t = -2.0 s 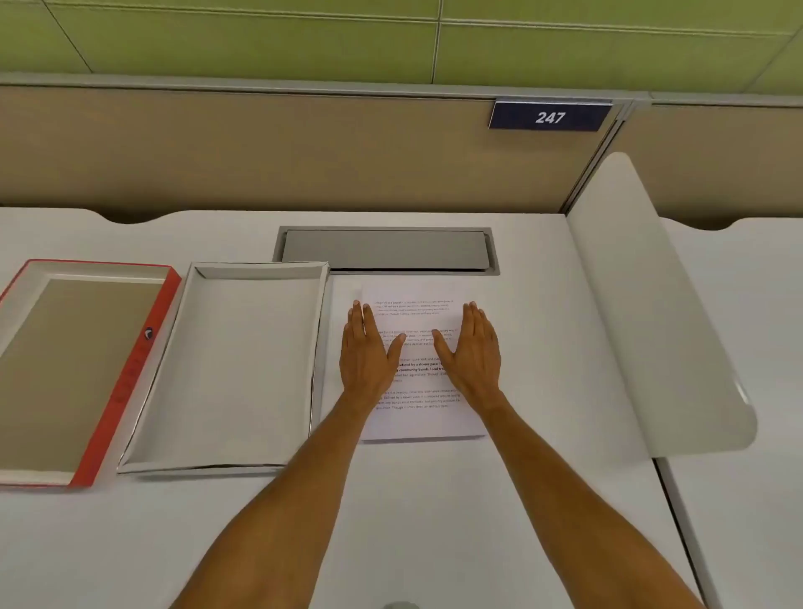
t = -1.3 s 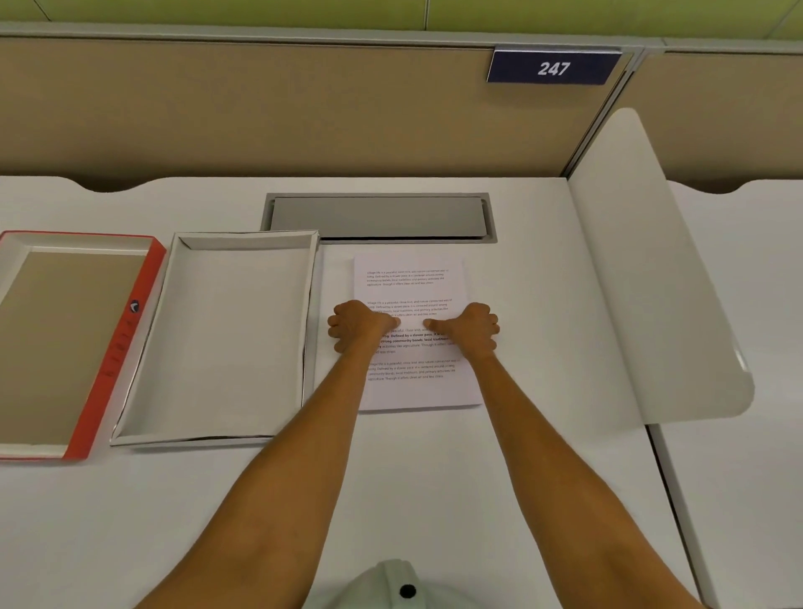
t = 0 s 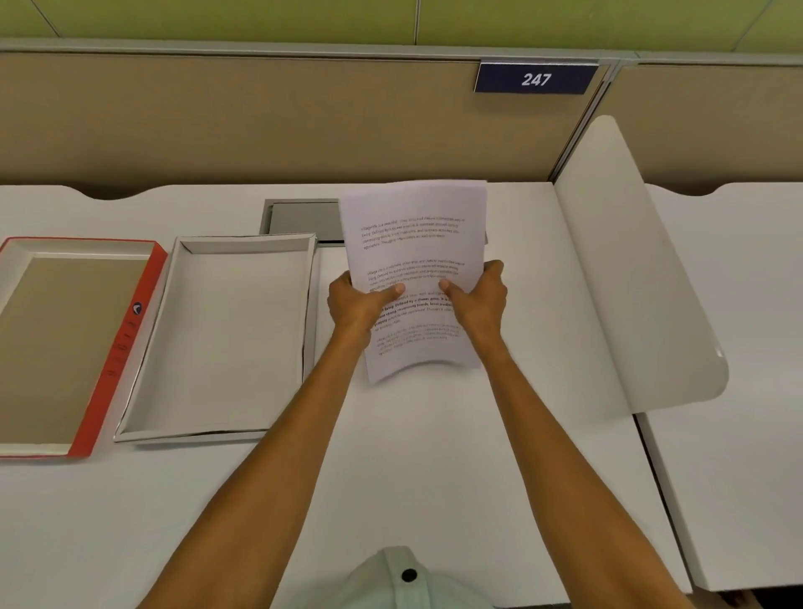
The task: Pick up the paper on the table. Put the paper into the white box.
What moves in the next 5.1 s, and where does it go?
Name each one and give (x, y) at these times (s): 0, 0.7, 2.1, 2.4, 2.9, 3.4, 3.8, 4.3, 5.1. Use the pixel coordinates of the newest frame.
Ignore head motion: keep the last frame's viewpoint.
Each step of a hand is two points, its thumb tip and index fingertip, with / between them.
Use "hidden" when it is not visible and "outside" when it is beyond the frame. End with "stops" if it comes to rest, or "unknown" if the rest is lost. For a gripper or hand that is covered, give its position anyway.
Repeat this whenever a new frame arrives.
stack of printed paper: (418, 281) (432, 289) (372, 294) (325, 295) (252, 307) (215, 312) (221, 317) (233, 326) (234, 326)
left hand: (405, 290)/(381, 279) (410, 304)/(370, 274) (352, 279)/(326, 267) (310, 281)/(285, 272) (235, 295)/(217, 287) (202, 304)/(183, 295) (209, 310)/(191, 303) (218, 321)/(204, 313) (217, 326)/(193, 314)
right hand: (445, 281)/(475, 272) (447, 300)/(485, 271) (385, 285)/(420, 280) (342, 289)/(374, 282) (263, 297)/(301, 287) (226, 302)/(262, 289) (231, 309)/(263, 298) (246, 318)/(272, 310) (249, 326)/(284, 306)

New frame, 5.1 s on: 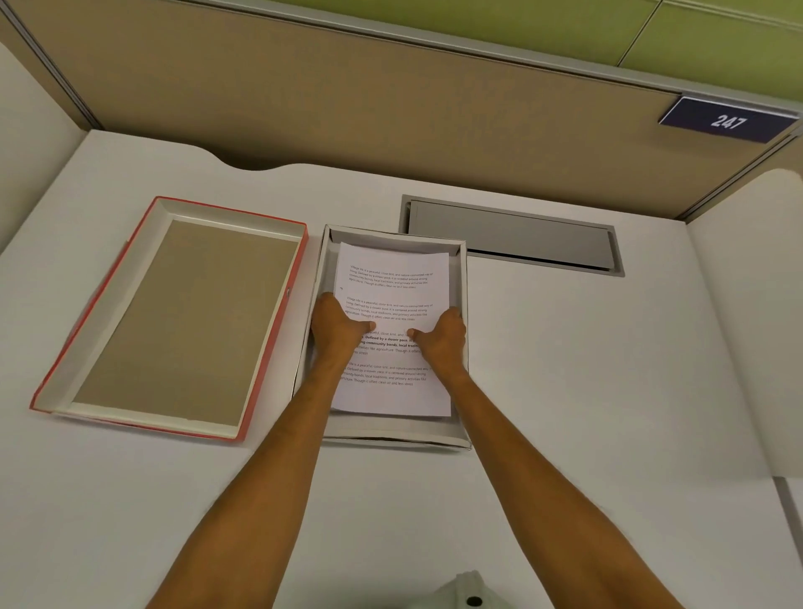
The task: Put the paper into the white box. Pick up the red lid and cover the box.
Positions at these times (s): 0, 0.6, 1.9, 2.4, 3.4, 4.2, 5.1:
red box lid: (181, 314) (181, 314) hidden hidden (194, 317) (165, 295) (257, 278)
left hand: (377, 326)/(347, 308) (365, 320)/(340, 311) (399, 409)/(396, 387) (394, 407)/(395, 391) (103, 342)/(74, 343) (66, 325)/(30, 276) (186, 299)/(234, 314)
right hand: (409, 331)/(440, 315) (423, 336)/(439, 325) (406, 262)/(391, 248) (408, 265)/(391, 244) (240, 383)/(271, 347) (90, 242)/(137, 274) (302, 242)/(295, 231)

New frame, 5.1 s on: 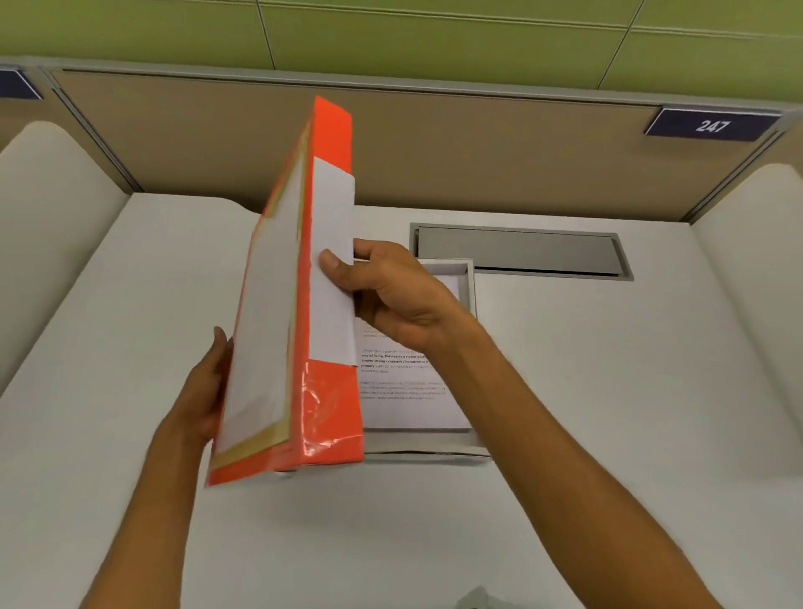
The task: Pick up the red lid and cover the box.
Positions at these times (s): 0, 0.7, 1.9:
red box lid: (282, 308) (407, 344) (408, 352)
left hand: (223, 327)/(264, 340) (333, 326)/(321, 301) (383, 330)/(361, 300)
right hand: (322, 264)/(316, 257) (488, 323)/(478, 345) (433, 337)/(459, 306)

